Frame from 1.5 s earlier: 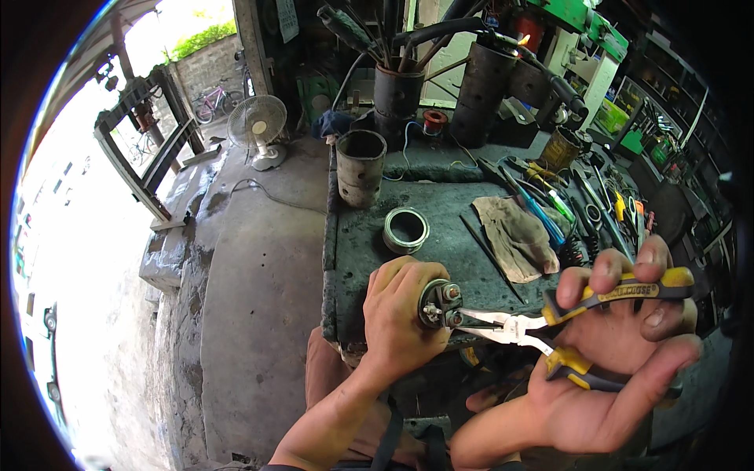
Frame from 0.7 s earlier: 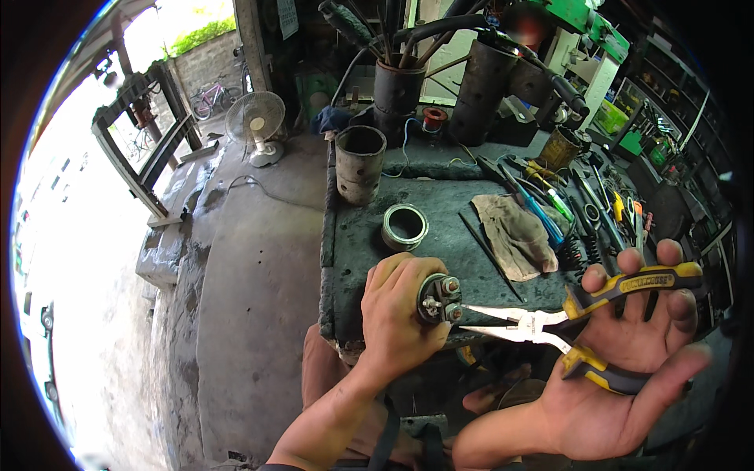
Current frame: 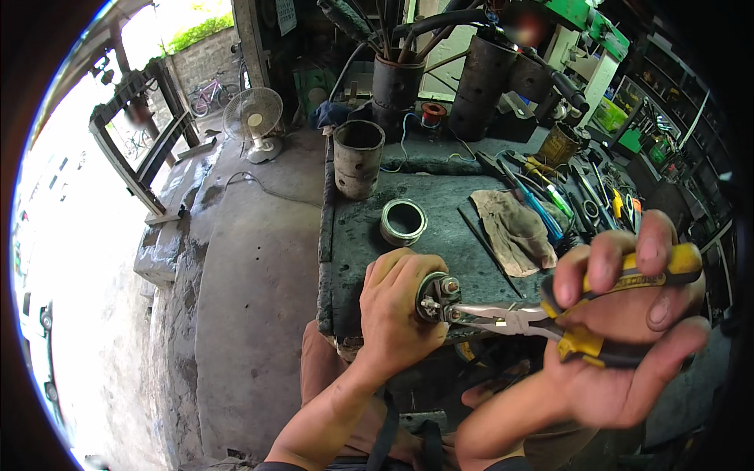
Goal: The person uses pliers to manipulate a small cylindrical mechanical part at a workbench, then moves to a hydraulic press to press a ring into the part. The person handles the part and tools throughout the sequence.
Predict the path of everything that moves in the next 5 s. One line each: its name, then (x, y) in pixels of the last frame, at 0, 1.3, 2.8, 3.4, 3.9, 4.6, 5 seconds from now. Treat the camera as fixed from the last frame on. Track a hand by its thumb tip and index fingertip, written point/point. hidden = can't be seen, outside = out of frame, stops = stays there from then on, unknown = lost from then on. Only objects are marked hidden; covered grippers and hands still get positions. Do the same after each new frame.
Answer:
yellow-handled long-nose pliers: (544, 323) (547, 325) (546, 299) (559, 301) (549, 302) (536, 192) (497, 232)
cylindrical starter solenoid: (436, 298) (436, 298) (439, 301) (441, 298) (442, 300) (426, 274) (415, 277)
left hand: (437, 302)/(438, 272) (437, 304)/(440, 273) (441, 305)/(441, 275) (442, 299)/(442, 274) (440, 303)/(442, 275) (434, 288)/(420, 249) (385, 278)/(315, 219)
right hand: (703, 350)/(666, 329) (695, 381)/(667, 363) (710, 344)/(668, 333) (704, 357)/(698, 259) (699, 347)/(676, 282) (505, 188)/(527, 183) (488, 99)/(495, 97)

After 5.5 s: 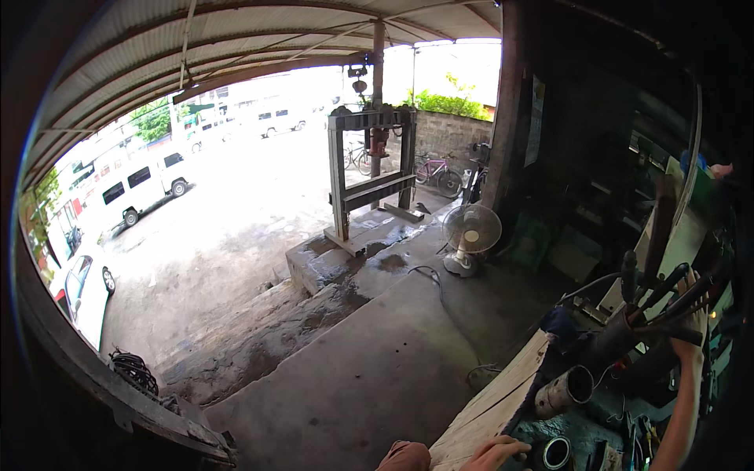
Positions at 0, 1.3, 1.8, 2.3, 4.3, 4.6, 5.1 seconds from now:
cylindrical starter solenoid: hidden hidden hidden (546, 457) outside stops
left hand: outside/(528, 446) outside/(531, 457) outside/(537, 457) (544, 460)/(551, 437) outside outside outside
right hand: (677, 308)/(679, 283) (668, 282)/(673, 270) unknown

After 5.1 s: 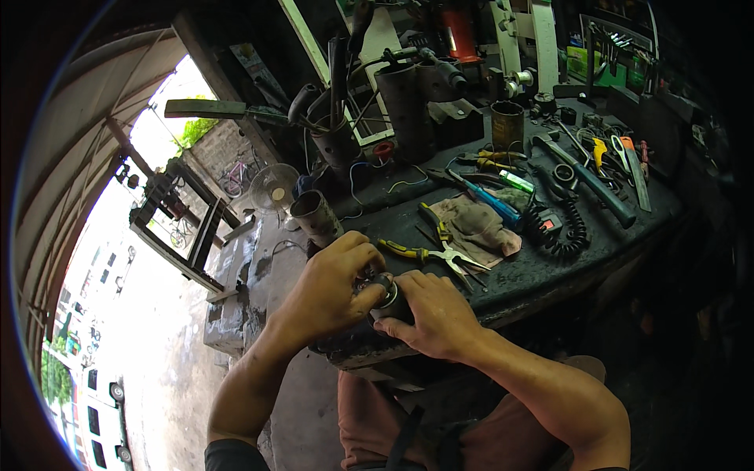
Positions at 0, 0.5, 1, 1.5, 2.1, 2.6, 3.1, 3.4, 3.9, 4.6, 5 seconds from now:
left hand: (376, 285)/(381, 264) (377, 288)/(379, 269) (368, 292)/(378, 266) (376, 286)/(377, 263) (367, 289)/(370, 264) (362, 291)/(370, 268) (363, 285)/(371, 260) (367, 288)/(371, 266) (343, 302)/(350, 274) (359, 309)/(356, 275) (371, 310)/(360, 273)

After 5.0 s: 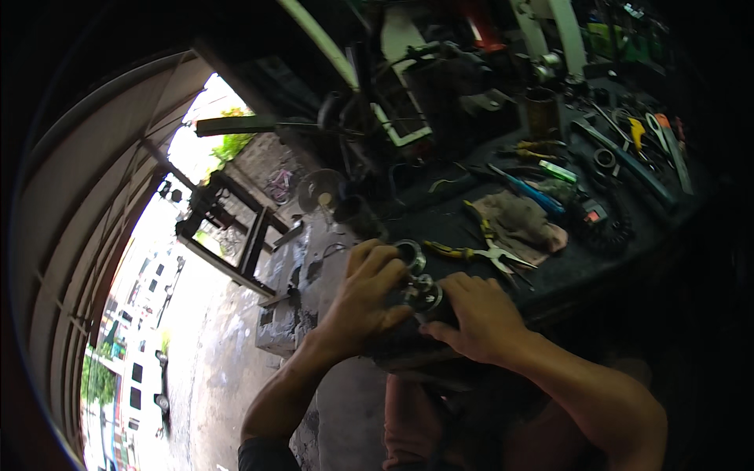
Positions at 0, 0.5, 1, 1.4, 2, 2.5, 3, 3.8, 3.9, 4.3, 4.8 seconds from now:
cylindrical starter solenoid: (425, 298) (438, 291) (450, 285) stops
left hand: (415, 313)/(404, 276) (428, 296)/(425, 272) (431, 292)/(427, 274) (435, 288)/(442, 262) (440, 291)/(444, 264) (440, 295)/(440, 267) (441, 295)/(443, 268) (430, 294)/(432, 270) (434, 294)/(437, 270) (429, 295)/(438, 270) (434, 298)/(440, 273)
right hand: (427, 330)/(442, 297) (442, 320)/(449, 288) (459, 315)/(463, 271) (463, 309)/(466, 271) (461, 311)/(463, 268) (455, 313)/(458, 275) stops

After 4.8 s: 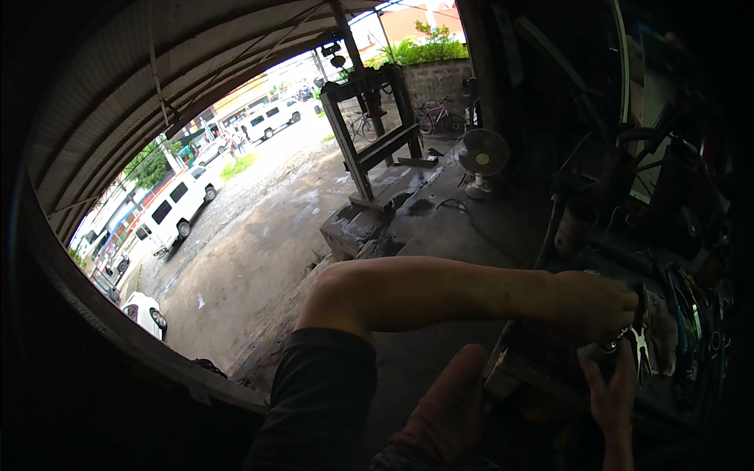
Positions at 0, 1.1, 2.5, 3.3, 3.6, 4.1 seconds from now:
left hand: (591, 341)/(609, 326) (598, 330)/(610, 308) (559, 255)/(543, 209) (585, 271)/(590, 205) (592, 243)/(575, 184) (578, 287)/(543, 218)
right hand: (586, 364)/(608, 334) (579, 367)/(603, 339) (629, 408)/(641, 392) (626, 418)/(641, 398) (636, 409)/(647, 389) (614, 414)/(627, 400)

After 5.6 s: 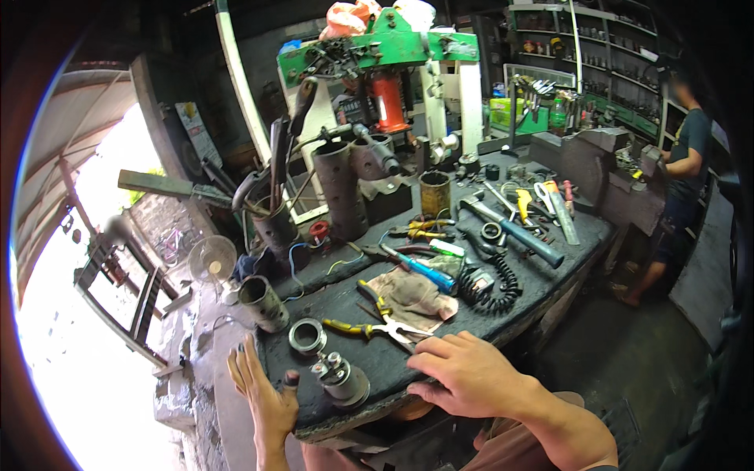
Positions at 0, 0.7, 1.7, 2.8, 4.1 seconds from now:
left hand: (289, 366)/(240, 339) (294, 367)/(251, 340) (315, 363)/(274, 339) (371, 438)/(348, 402) outside/(427, 470)
right hand: (414, 393)/(413, 368) (457, 371)/(458, 351) (367, 464)/(366, 455) outside unknown

